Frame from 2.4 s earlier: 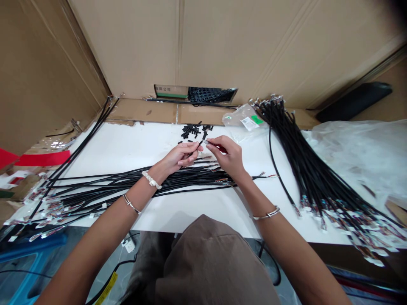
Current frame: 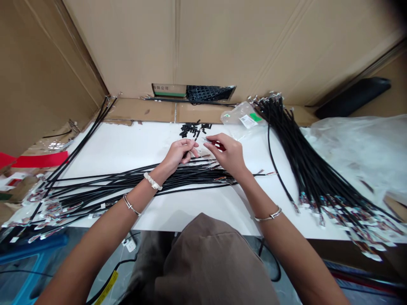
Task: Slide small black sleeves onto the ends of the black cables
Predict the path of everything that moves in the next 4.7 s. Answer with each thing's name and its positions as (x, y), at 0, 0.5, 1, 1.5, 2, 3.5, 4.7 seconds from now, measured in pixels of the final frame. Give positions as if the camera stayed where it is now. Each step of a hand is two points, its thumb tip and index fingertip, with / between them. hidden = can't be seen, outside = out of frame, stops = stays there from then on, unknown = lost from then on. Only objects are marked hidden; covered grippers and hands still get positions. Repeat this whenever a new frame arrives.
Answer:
left hand: (195, 141)/(198, 147) (197, 140)/(196, 150) (196, 141)/(197, 152) (196, 142)/(197, 151) (199, 147)/(202, 152) (200, 151)/(201, 153) (199, 151)/(202, 151)
right hand: (205, 144)/(205, 142) (204, 144)/(204, 142) (203, 144)/(203, 143) (206, 141)/(206, 142) (220, 143)/(219, 143) (210, 147)/(210, 149) (207, 145)/(208, 152)

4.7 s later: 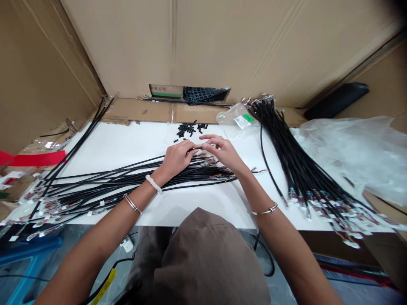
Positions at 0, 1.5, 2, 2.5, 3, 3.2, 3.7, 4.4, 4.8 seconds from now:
black cable with wire ends: (121, 169) (121, 165) (109, 167) (111, 167) (110, 169) (112, 168) (119, 166) (112, 165) (112, 169)
small black sleeve: hidden (212, 133) (199, 141) stops
right hand: (203, 144)/(204, 150) (214, 133)/(213, 136) (203, 141)/(202, 145) (202, 143)/(200, 146) (201, 141)/(199, 147) (202, 141)/(199, 146) (202, 140)/(200, 146) (203, 140)/(202, 146) (205, 141)/(203, 145)

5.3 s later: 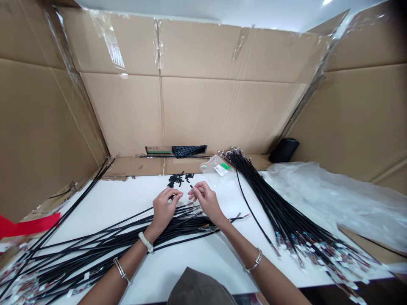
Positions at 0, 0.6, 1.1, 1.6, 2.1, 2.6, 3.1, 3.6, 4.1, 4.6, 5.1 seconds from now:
black cable with wire ends: (108, 227) (110, 227) (109, 227) (109, 227) (108, 229) (108, 231) (110, 226) (109, 225) (109, 226) (109, 226) (101, 232)
small black sleeve: (191, 186) (186, 192) (186, 193) (185, 194) (185, 197) (181, 197) (183, 199) (183, 199) (183, 199) (184, 197) (174, 191)
left hand: (182, 194)/(182, 196) (181, 193)/(182, 196) (183, 195)/(183, 198) (183, 197)/(185, 199) (184, 198)/(183, 200) (182, 200)/(181, 204) (181, 201)/(183, 206) (181, 203)/(184, 204) (182, 204)/(185, 205) (182, 198)/(184, 199) (172, 189)/(175, 195)
right hand: (193, 188)/(194, 191) (188, 194)/(187, 192) (188, 194)/(187, 193) (188, 195)/(188, 194) (186, 198)/(185, 197) (190, 194)/(189, 195) (186, 198)/(185, 201) (185, 200)/(185, 206) (185, 199)/(184, 207) (190, 191)/(191, 198) (207, 179)/(206, 181)

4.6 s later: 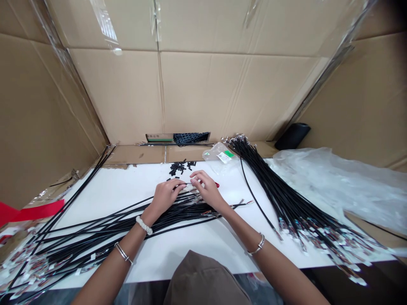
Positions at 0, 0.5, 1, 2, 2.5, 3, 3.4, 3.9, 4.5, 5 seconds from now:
black cable with wire ends: (111, 213) (103, 218) hidden hidden hidden hidden hidden hidden hidden hidden
black cable with wire ends: hidden hidden hidden hidden (70, 192) (87, 199) (106, 207) (113, 203) (112, 204) (110, 203)
small black sleeve: (186, 184) (176, 178) hidden hidden hidden hidden hidden hidden hidden hidden
small black sleeve: hidden hidden hidden hidden (191, 162) (199, 161) (196, 168) (190, 175) stops
left hand: (184, 185)/(186, 187) (173, 176)/(176, 182) unknown
right hand: (193, 179)/(194, 185) (210, 167)/(209, 168) (201, 167)/(197, 167) (194, 163)/(194, 160) (193, 164)/(192, 163) (199, 161)/(199, 159) (197, 169)/(198, 168) (190, 172)/(191, 178) (189, 174)/(190, 179) (190, 177)/(192, 182)

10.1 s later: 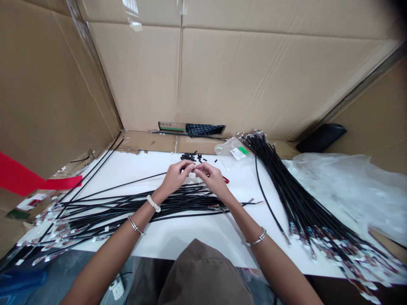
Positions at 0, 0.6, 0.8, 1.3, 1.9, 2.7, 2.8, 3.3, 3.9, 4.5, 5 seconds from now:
red thread snips: (226, 180) (226, 180) (226, 180) (226, 180) (226, 180) (226, 180) (226, 180) (226, 180) (226, 180) (226, 180) (216, 173)
left hand: (194, 165)/(196, 165) (188, 164)/(186, 174) (190, 167)/(188, 175) (192, 169)/(189, 172) (188, 168)/(186, 174) (188, 169)/(187, 177) (189, 171)/(187, 180) (190, 172)/(188, 178) (191, 171)/(189, 176) stops
right hand: (195, 170)/(195, 171) (196, 168)/(197, 170) (196, 170)/(196, 171) (195, 173)/(194, 174) (195, 174)/(192, 175) (195, 174)/(193, 175) (195, 173)/(194, 174) (194, 172)/(193, 174) (195, 170)/(194, 172) (216, 162)/(213, 164) (217, 173)/(221, 173)

